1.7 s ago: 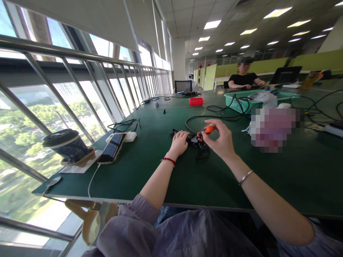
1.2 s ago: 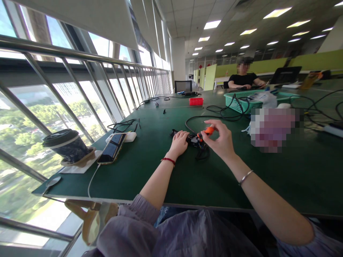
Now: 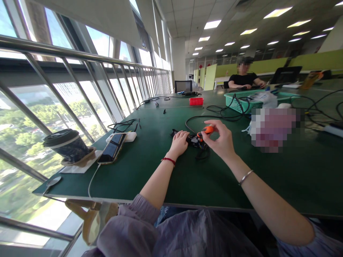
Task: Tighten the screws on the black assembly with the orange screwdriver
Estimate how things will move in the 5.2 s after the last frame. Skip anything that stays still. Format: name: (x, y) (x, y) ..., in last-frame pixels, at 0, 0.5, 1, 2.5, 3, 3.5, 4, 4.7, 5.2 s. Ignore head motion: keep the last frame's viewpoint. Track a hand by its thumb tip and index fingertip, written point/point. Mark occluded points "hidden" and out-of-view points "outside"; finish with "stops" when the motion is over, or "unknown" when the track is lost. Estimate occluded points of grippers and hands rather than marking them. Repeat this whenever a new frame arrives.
orange screwdriver: (207, 131) (207, 130) (207, 130) (209, 135) (208, 137) (204, 138) (199, 134) stops
black corded assembly: (190, 139) (190, 139) hidden (190, 139) (183, 140) (173, 137) (132, 134) (134, 136) (136, 137)
right hand: (203, 133)/(203, 125) (203, 134)/(204, 124) (203, 134)/(203, 125) (202, 132)/(202, 133) (202, 134)/(201, 139) (198, 138)/(196, 141) (194, 140)/(193, 135) (194, 141)/(192, 136) (195, 141)/(192, 138)

